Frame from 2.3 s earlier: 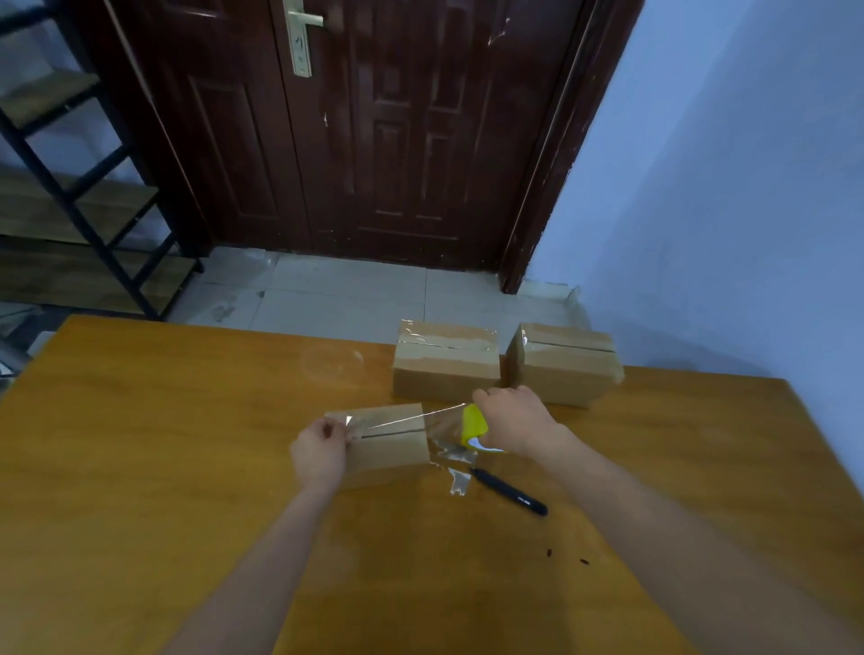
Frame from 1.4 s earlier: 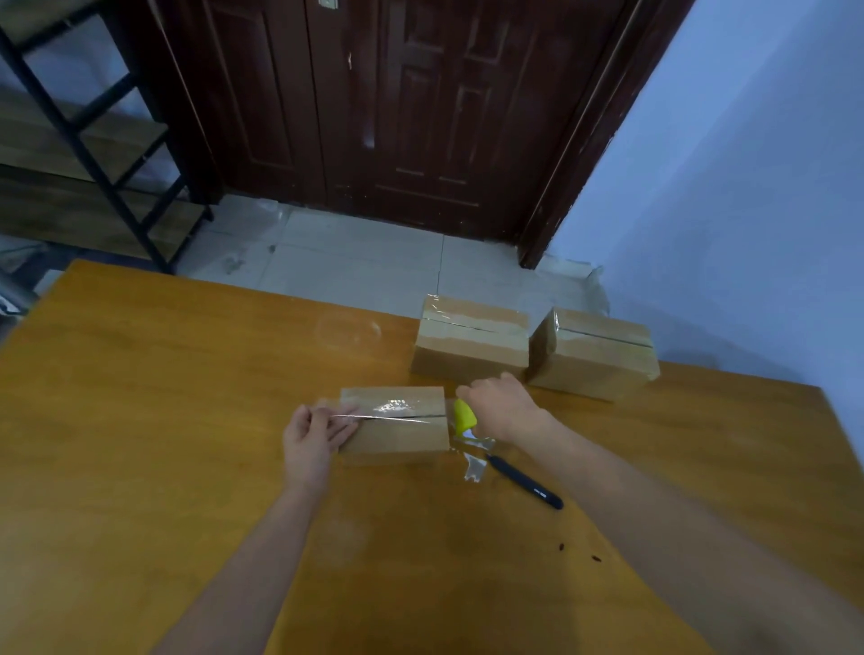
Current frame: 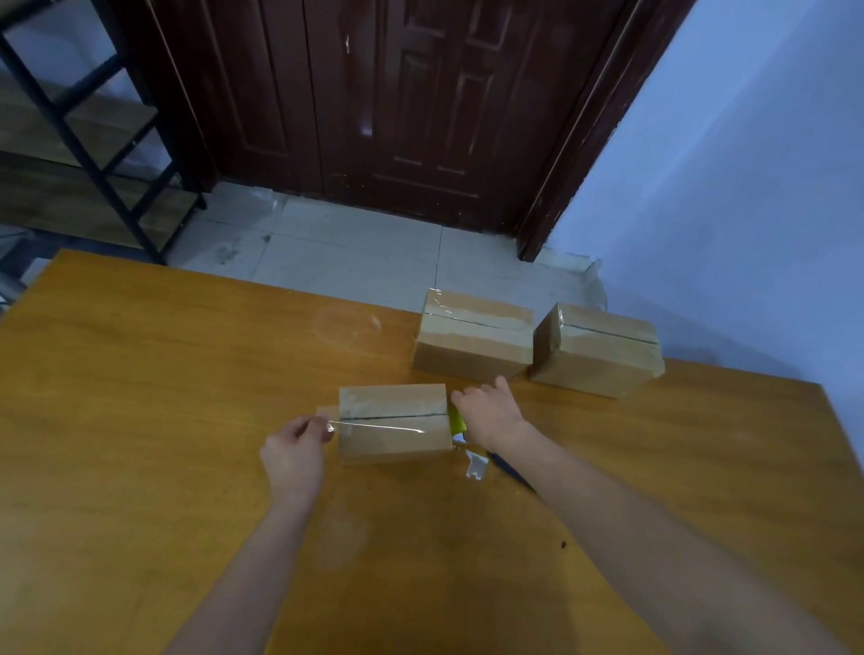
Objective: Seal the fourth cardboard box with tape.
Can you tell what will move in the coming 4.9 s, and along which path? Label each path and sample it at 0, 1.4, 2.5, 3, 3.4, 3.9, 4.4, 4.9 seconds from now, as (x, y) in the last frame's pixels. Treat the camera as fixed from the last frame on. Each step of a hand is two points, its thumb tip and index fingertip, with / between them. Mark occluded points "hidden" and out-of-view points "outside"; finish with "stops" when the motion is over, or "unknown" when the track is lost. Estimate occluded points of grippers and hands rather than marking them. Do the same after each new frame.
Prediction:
yellow tape roll: (459, 421) (456, 438) (481, 442) (480, 448) (492, 451) stops
black pen-shaped cutter: (510, 471) hidden hidden hidden (541, 474) (568, 432) (546, 434) (535, 434)
left hand: (320, 416)/(332, 424) (443, 407)/(411, 371) (448, 423)/(411, 373) (448, 424)/(412, 372) (472, 436)/(424, 372) (484, 460)/(457, 441) (481, 494)/(489, 428) (483, 497)/(489, 429)
right hand: (469, 419)/(461, 399) (454, 453)/(463, 416) (489, 452)/(485, 403) (483, 462)/(484, 412) (534, 483)/(531, 460) (538, 435)/(538, 424) (511, 419)/(497, 405) (497, 412)/(479, 401)

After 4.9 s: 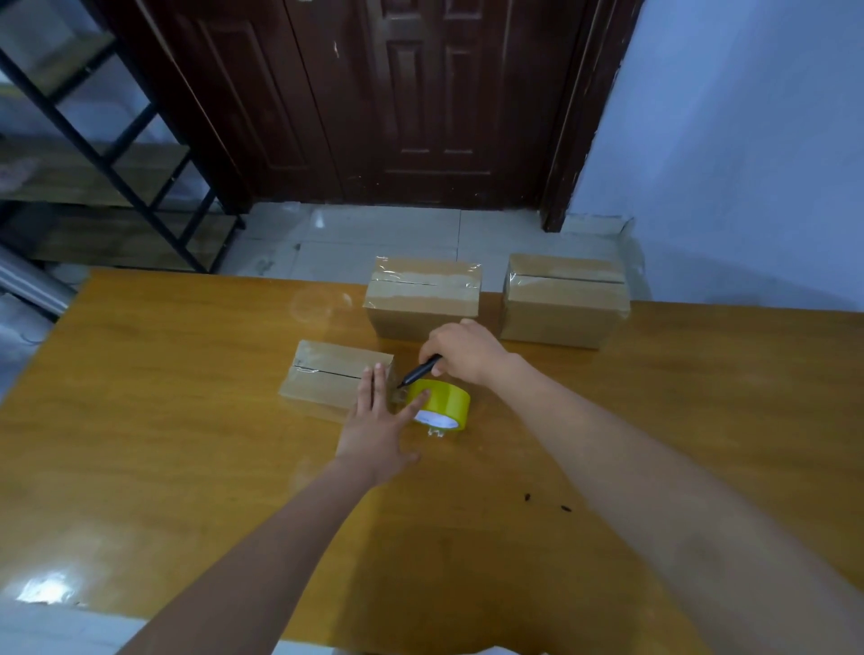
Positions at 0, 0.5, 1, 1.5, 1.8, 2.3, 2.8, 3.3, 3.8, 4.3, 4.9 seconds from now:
small cardboard box: (337, 377) (339, 378) (340, 377) (341, 379) (343, 378) (346, 380) (341, 380) (334, 413) stops
yellow tape roll: (439, 405) (439, 405) (439, 405) (436, 416) (428, 416) (460, 435) (459, 428) (442, 384) (408, 326) (380, 270) (388, 428)
black pen-shaped cutter: (424, 370) (455, 364) (471, 382) (486, 399) (496, 410) stops
left hand: (425, 447)/(427, 382) (423, 447)/(427, 381) (423, 448)/(428, 381) (400, 420)/(413, 380) (387, 424)/(392, 391) (375, 426)/(386, 400) (368, 393)/(396, 362) (376, 359)/(376, 338) (364, 290)/(357, 301) (343, 263)/(349, 271) (363, 340)/(354, 351)
right hand: (432, 364)/(418, 355) (466, 362)/(460, 355) (443, 361)/(431, 356) (408, 392)/(409, 390) (394, 397)/(400, 394) (432, 400)/(438, 405) (435, 393)/(434, 396) (412, 345)/(418, 346) (373, 273)/(380, 282) (366, 272)/(390, 225) (377, 421)/(404, 403)

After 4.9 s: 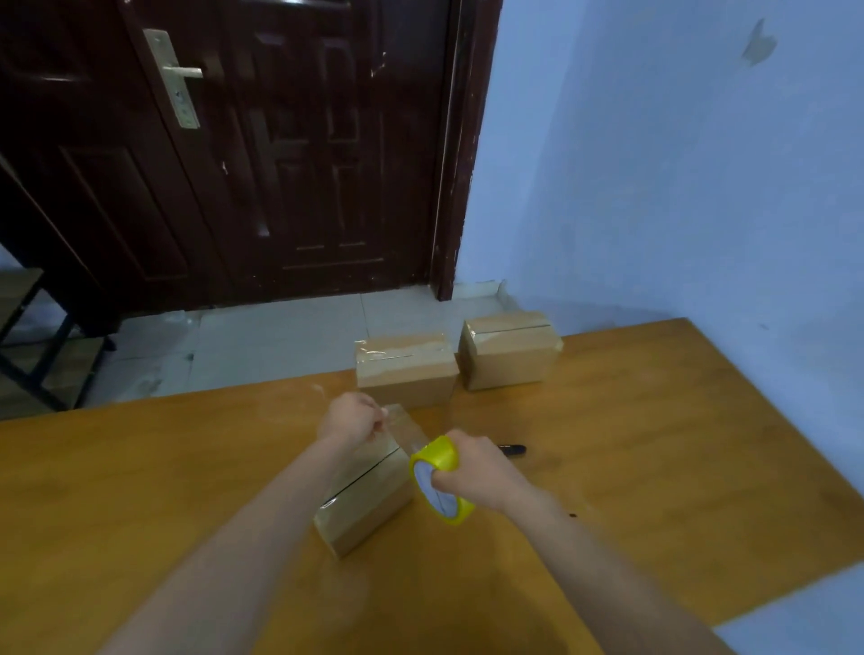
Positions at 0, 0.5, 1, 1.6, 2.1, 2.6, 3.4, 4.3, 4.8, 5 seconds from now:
yellow tape roll: (443, 481) (442, 494) (442, 499) (436, 497) (438, 494) (440, 500) (438, 522) (440, 514) stops
black pen-shaped cutter: (510, 450) (510, 450) (510, 450) (510, 450) (510, 450) (510, 450) (510, 450) (483, 447) (470, 479) (461, 476)
left hand: (379, 415)/(380, 425) (375, 406)/(374, 415) (370, 415)/(372, 421) (370, 433)/(371, 444) (389, 444)/(382, 447) (411, 465)/(378, 448) (418, 482)/(380, 434) (440, 490)/(384, 425) stops
right hand: (436, 476)/(447, 455) (422, 481)/(442, 466) (419, 487)/(436, 476) (420, 492)/(430, 462) (423, 493)/(434, 469) (421, 497)/(435, 483) (408, 515)/(417, 489) (492, 449)/(489, 438) (473, 484)/(477, 475) (463, 479)/(467, 470)

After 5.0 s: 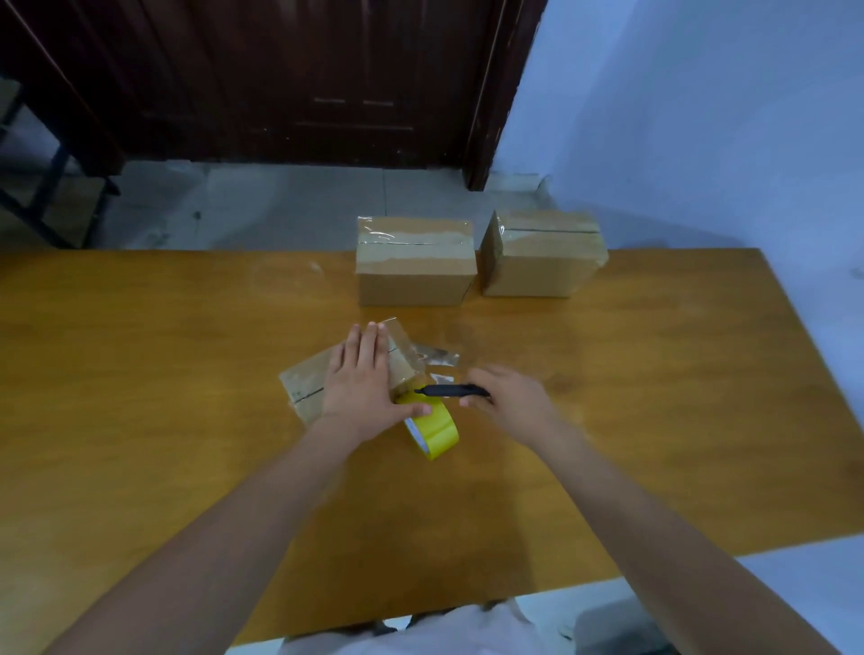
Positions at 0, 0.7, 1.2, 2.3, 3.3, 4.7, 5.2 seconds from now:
yellow tape roll: (431, 424) (431, 424) (431, 424) (448, 455) (462, 403) (465, 412) (465, 412)
black pen-shaped cutter: (458, 390) (481, 386) (500, 395) stops
left hand: (433, 402)/(380, 320) (432, 402)/(379, 320) (433, 401)/(378, 320) (412, 380)/(380, 323) stops
right hand: (460, 392)/(466, 383) (486, 388)/(493, 382) (424, 392)/(416, 383) (433, 419)/(437, 415) (449, 355)/(444, 355) (436, 355)/(429, 354) (449, 355)/(451, 326)

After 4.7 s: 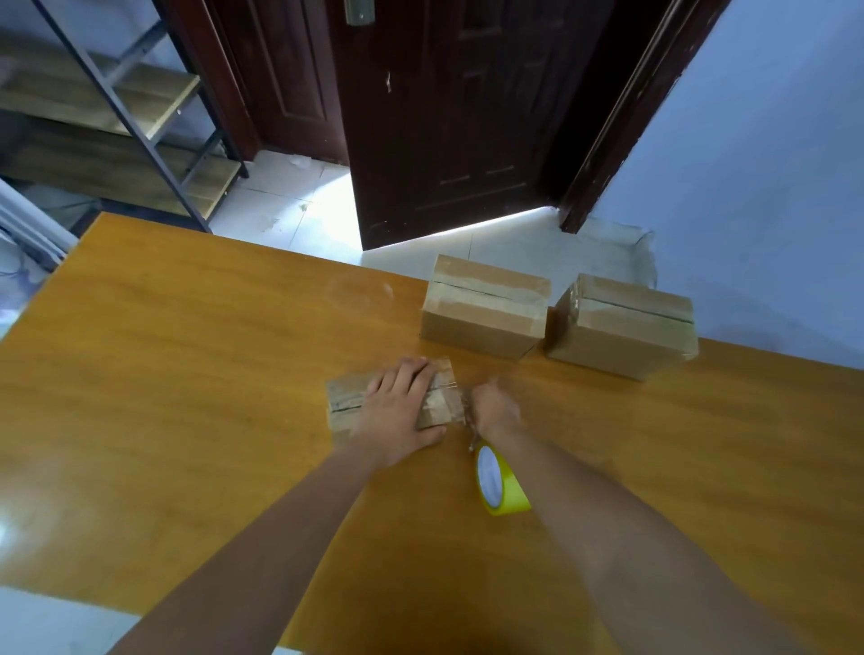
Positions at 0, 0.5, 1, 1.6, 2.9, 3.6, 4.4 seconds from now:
small cardboard box: (393, 405) (392, 407) (394, 408) (383, 413) (378, 418) stops
left hand: (448, 423)/(433, 357) (450, 425)/(433, 361) (451, 425)/(431, 354) (451, 427)/(429, 356) (449, 429)/(427, 354) (448, 432)/(428, 358) (432, 453)/(447, 387)
right hand: (482, 406)/(476, 402) (495, 409)/(505, 379) (470, 363)/(466, 366) (456, 396)/(439, 390) (464, 407)/(455, 413) (451, 422)/(453, 407) (431, 361)/(424, 365)

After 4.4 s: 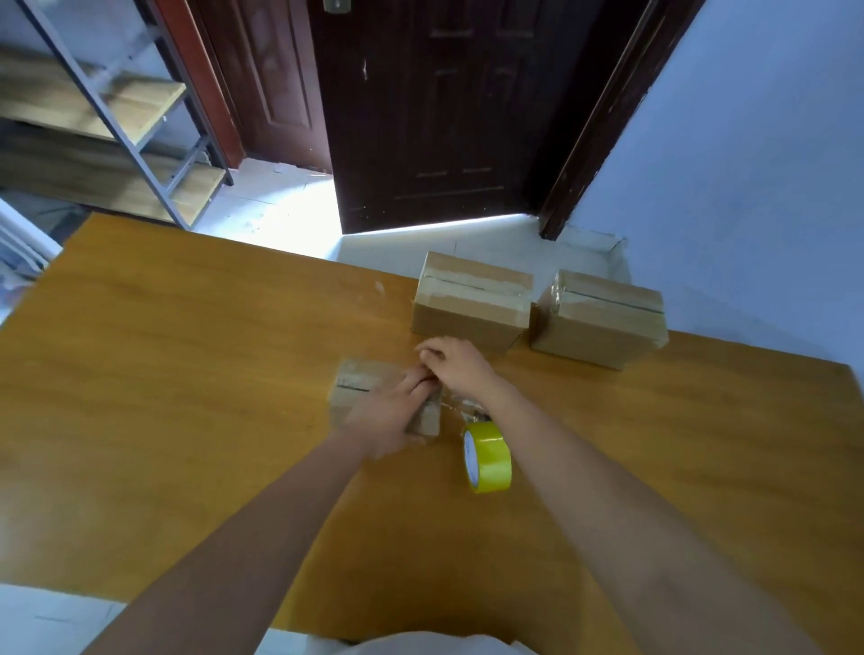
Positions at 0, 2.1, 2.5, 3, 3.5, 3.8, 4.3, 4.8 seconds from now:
small cardboard box: (383, 398) (360, 401) stops
yellow tape roll: (487, 456) (490, 458) (495, 457) (472, 343) (452, 392) (450, 419) (432, 432) (426, 438)
left hand: (426, 436)/(439, 374) (450, 420)/(455, 426) (467, 414)/(464, 411) (428, 285)/(428, 288) (396, 291)/(398, 294) (400, 301)/(393, 307) (386, 322)/(383, 332) (381, 329)/(384, 340)
right hand: (424, 349)/(416, 354) (472, 424)/(484, 422) (473, 421)/(483, 417) (468, 346)/(474, 312) (428, 370)/(452, 381) (415, 382)/(454, 407) (414, 411)/(440, 421) (408, 415)/(407, 417)

